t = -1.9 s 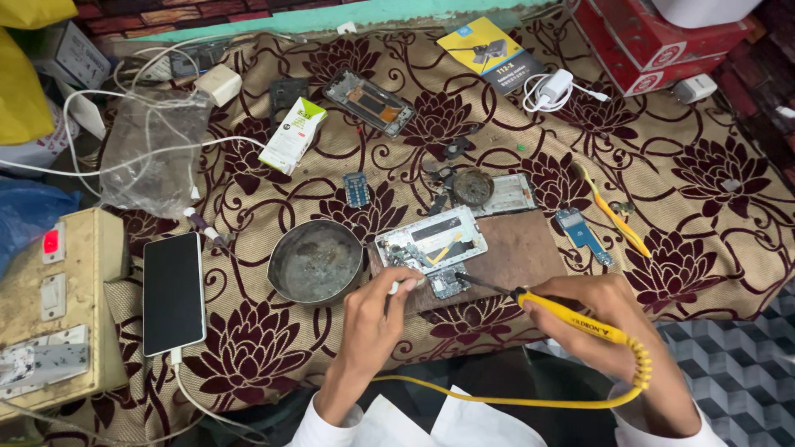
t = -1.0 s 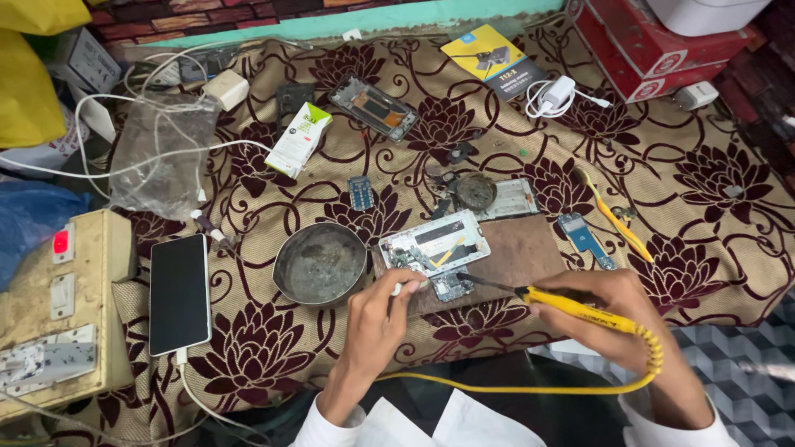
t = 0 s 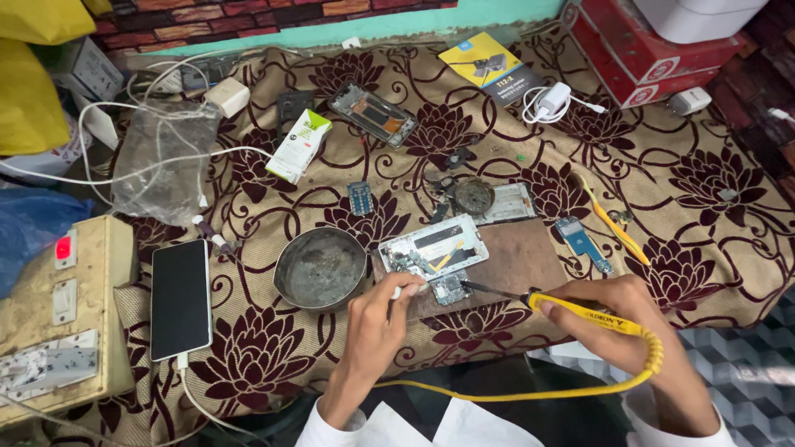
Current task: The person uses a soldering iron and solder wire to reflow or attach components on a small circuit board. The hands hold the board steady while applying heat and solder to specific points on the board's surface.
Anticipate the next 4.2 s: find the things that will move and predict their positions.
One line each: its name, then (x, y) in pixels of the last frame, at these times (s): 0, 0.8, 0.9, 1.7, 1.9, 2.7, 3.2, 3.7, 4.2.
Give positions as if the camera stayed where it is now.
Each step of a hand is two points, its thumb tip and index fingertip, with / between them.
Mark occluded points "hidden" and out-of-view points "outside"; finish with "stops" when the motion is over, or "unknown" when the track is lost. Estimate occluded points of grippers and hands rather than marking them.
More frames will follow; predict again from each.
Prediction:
right hand: (553, 311)/(544, 297) (561, 301)/(556, 304) (561, 294)/(560, 306) (558, 290)/(565, 310) (554, 292)/(561, 310) (544, 298)/(537, 294) (543, 318)/(541, 314) (546, 321)/(542, 315) (546, 319)/(535, 310)

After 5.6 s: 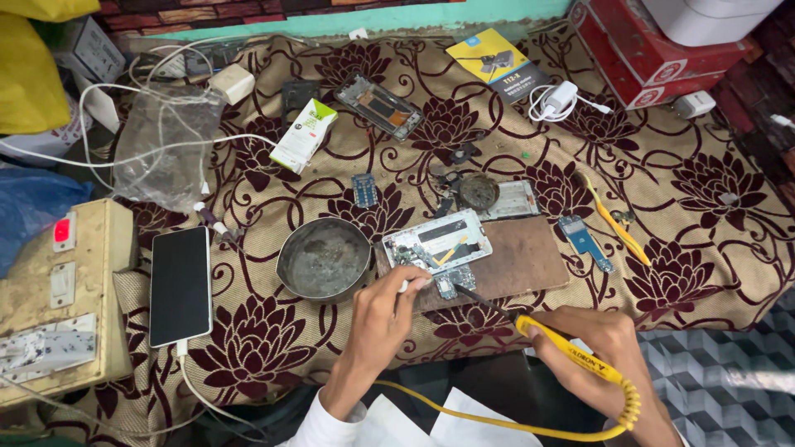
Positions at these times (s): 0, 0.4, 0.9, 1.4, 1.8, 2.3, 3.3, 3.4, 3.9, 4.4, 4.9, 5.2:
yellow soldering iron: (553, 341) (550, 338) (553, 335) (551, 340) (556, 331) (547, 342) (549, 331) (550, 328) (549, 330) (571, 297) (580, 290) (578, 295)
right hand: (539, 336)/(534, 325) (537, 333)/(531, 321) (535, 324)/(537, 322) (535, 338)/(530, 325) (534, 321)/(541, 322) (532, 342)/(527, 325) (530, 324)/(535, 321) (530, 322)/(538, 323) (531, 323)/(536, 324) (555, 294)/(549, 292) (562, 289)/(554, 294) (559, 288)/(551, 298)

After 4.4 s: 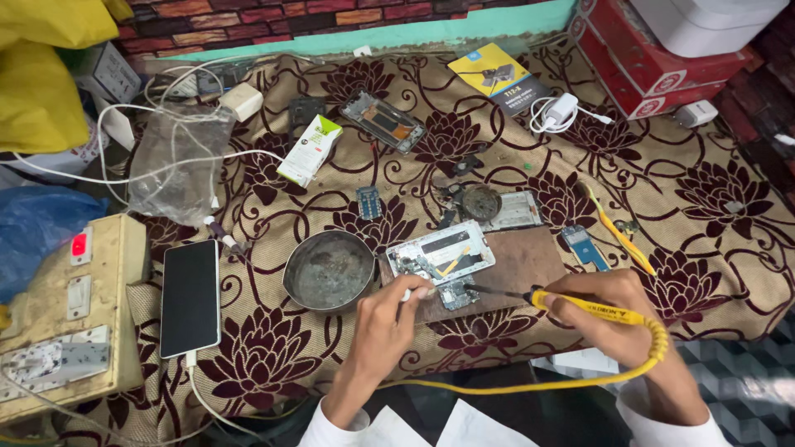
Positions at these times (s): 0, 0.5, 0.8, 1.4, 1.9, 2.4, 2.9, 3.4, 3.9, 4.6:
right hand: (555, 303)/(550, 301) (563, 297)/(556, 302) (560, 296)/(553, 307) (560, 294)/(549, 300) (561, 295)/(552, 302) (572, 294)/(561, 296) (568, 294)/(559, 301) (573, 309)/(554, 302) (560, 294)/(556, 297) (566, 290)/(557, 299)

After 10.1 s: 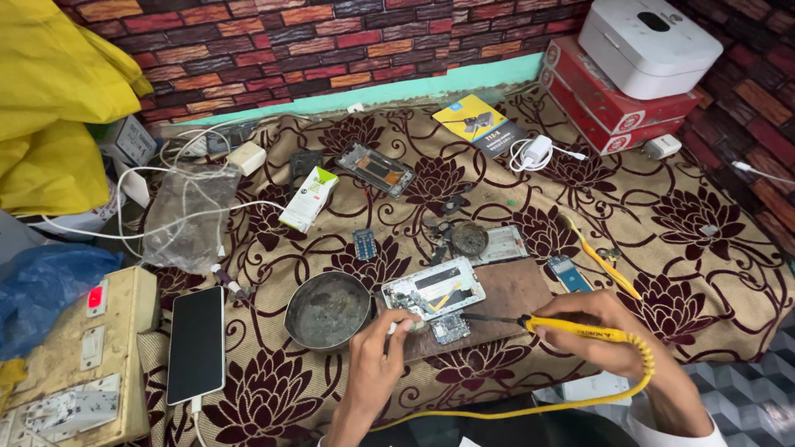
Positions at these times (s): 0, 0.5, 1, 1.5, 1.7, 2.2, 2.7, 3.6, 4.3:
right hand: (553, 339)/(536, 331) (540, 319)/(554, 335) (549, 338)/(535, 330) (538, 333)/(536, 331) (534, 325)/(544, 337) (534, 342)/(531, 334) (539, 323)/(543, 330) (536, 334)/(545, 345) (531, 336)/(528, 332)

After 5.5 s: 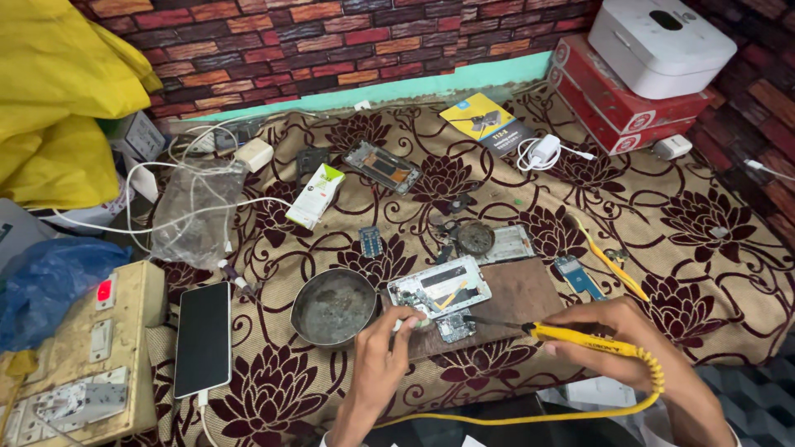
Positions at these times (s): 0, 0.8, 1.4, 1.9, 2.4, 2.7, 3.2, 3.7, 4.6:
right hand: (559, 348)/(543, 332) (544, 326)/(549, 333) (542, 335)/(547, 337) (547, 318)/(559, 339) (538, 329)/(565, 348) (543, 334)/(552, 342) (550, 319)/(561, 336) (540, 332)/(541, 337) (559, 346)/(545, 326)

